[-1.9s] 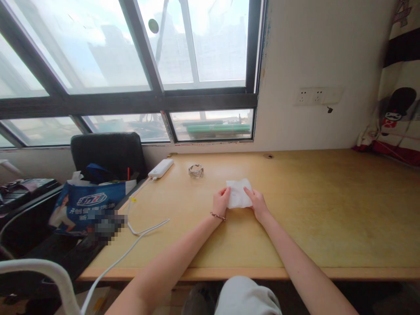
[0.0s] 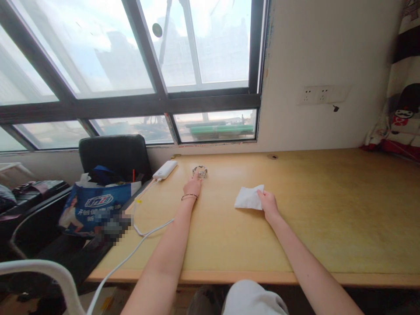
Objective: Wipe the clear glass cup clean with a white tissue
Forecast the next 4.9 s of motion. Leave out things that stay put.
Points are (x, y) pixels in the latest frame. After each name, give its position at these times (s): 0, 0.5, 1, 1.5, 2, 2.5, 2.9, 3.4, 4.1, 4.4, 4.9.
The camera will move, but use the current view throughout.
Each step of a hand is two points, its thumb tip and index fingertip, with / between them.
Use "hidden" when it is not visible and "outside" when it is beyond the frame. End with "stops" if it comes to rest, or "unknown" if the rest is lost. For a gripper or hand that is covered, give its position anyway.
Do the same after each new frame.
white tissue: (249, 198) (250, 195) (252, 192) (253, 190) (248, 191) (253, 195) (252, 197) (251, 199) (256, 198) (257, 197) (252, 200)
clear glass cup: (200, 172) (214, 175) (254, 188) (250, 194) (239, 187) (249, 192) (247, 194) (248, 194) (251, 190) (250, 192) (251, 194)
left hand: (202, 179)/(197, 173) (213, 183)/(211, 178) (251, 200)/(248, 188) (245, 193)/(244, 197) (242, 190)/(240, 189) (253, 203)/(248, 194) (250, 200)/(248, 194) (247, 196)/(246, 195) (249, 194)/(253, 193) (241, 188)/(250, 192) (244, 191)/(251, 195)

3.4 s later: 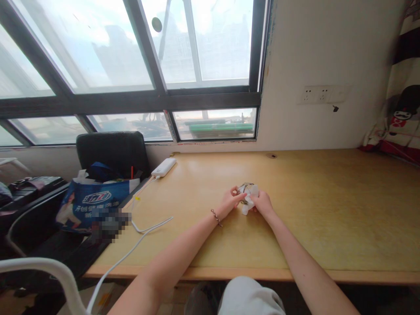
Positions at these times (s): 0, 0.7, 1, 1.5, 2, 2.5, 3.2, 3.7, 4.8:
left hand: (246, 194)/(244, 193) (247, 192)/(252, 191) (240, 187)/(249, 190) (243, 190)/(250, 194) (247, 196)/(252, 190) (237, 185)/(247, 189) (238, 186)/(248, 192) unknown
right hand: (249, 194)/(249, 196) (256, 188)/(254, 196) (257, 186)/(253, 193) (249, 193)/(247, 196) (254, 188)/(250, 198) (250, 193)/(249, 199) (252, 189)/(252, 197) (252, 190)/(250, 199) (251, 193)/(252, 200)

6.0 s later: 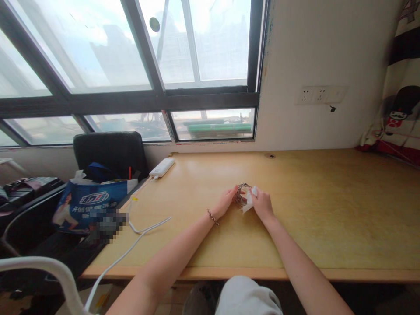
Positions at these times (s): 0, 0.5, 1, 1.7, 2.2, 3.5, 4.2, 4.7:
white tissue: (249, 200) (248, 203) (250, 206) (251, 199) (259, 186) (246, 185) stops
clear glass cup: (243, 194) (247, 193) (241, 201) (243, 197) (242, 189) (242, 187) (246, 187) (247, 181)
left hand: (237, 187)/(246, 194) (241, 190)/(249, 192) (240, 191)/(244, 202) (240, 193)/(247, 199) (238, 189)/(243, 188) (237, 187)/(244, 190) (246, 198)/(245, 182) (250, 202)/(249, 186)
right hand: (251, 190)/(250, 194) (250, 190)/(249, 197) (245, 193)/(249, 189) (247, 189)/(252, 198) (260, 186)/(258, 180) (235, 197)/(240, 186) (251, 187)/(245, 184) (258, 186)/(255, 181)

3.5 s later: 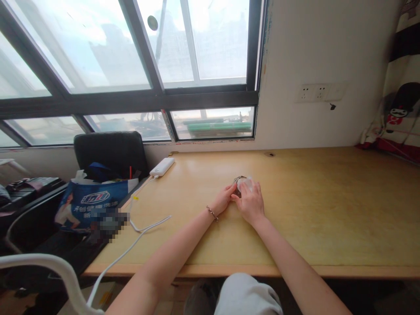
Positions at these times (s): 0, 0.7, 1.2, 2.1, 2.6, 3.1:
white tissue: (245, 184) (245, 188) (247, 187) (242, 189) (233, 189) (238, 188)
clear glass cup: (241, 186) (245, 185) (246, 180) (248, 186) (248, 191) (247, 196)
left hand: (236, 185)/(243, 189) (245, 196)/(244, 180) (249, 200)/(248, 184) (243, 189)/(245, 191) (237, 185)/(238, 187) (240, 186)/(243, 186)
right hand: (234, 195)/(239, 184) (250, 185)/(245, 183) (257, 184)/(254, 180) (258, 181)/(250, 183) (259, 181)/(255, 184) (254, 187)/(255, 187)

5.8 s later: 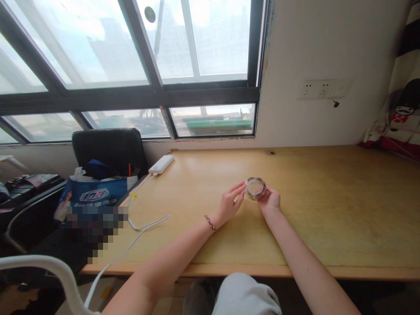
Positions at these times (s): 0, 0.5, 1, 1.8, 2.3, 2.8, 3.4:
white tissue: (245, 187) (244, 186) (244, 184) (249, 187) (249, 188) (245, 188) (238, 193)
clear glass cup: (256, 188) (251, 191) (248, 195) (259, 188) (257, 190) (253, 191) (245, 194)
left hand: (244, 195)/(249, 187) (240, 191)/(248, 186) (241, 197)/(254, 194) (246, 201)/(255, 195) (247, 203)/(256, 198) (249, 205)/(257, 199) (238, 189)/(243, 183)
right hand: (264, 184)/(265, 185) (260, 185)/(262, 188) (254, 188)/(254, 188) (267, 186)/(267, 188) (264, 186)/(264, 191) (258, 186)/(259, 189) (253, 187)/(255, 186)

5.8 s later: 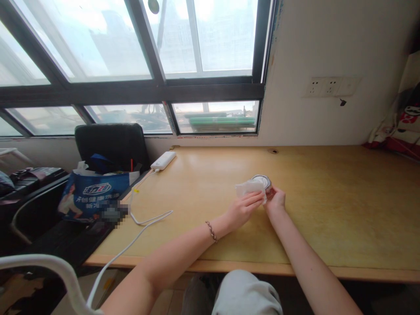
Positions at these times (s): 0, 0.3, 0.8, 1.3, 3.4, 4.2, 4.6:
white tissue: (251, 188) (246, 185) (243, 188) (245, 199) (248, 186) (243, 197) (249, 206)
clear glass cup: hidden (261, 185) (252, 193) (256, 187) (262, 186) (254, 188) (256, 184)
left hand: (254, 205)/(266, 200) (251, 202)/(262, 195) (249, 195)/(257, 188) (243, 189)/(247, 187) (252, 204)/(262, 196) (243, 188)/(248, 184) (252, 197)/(255, 194)

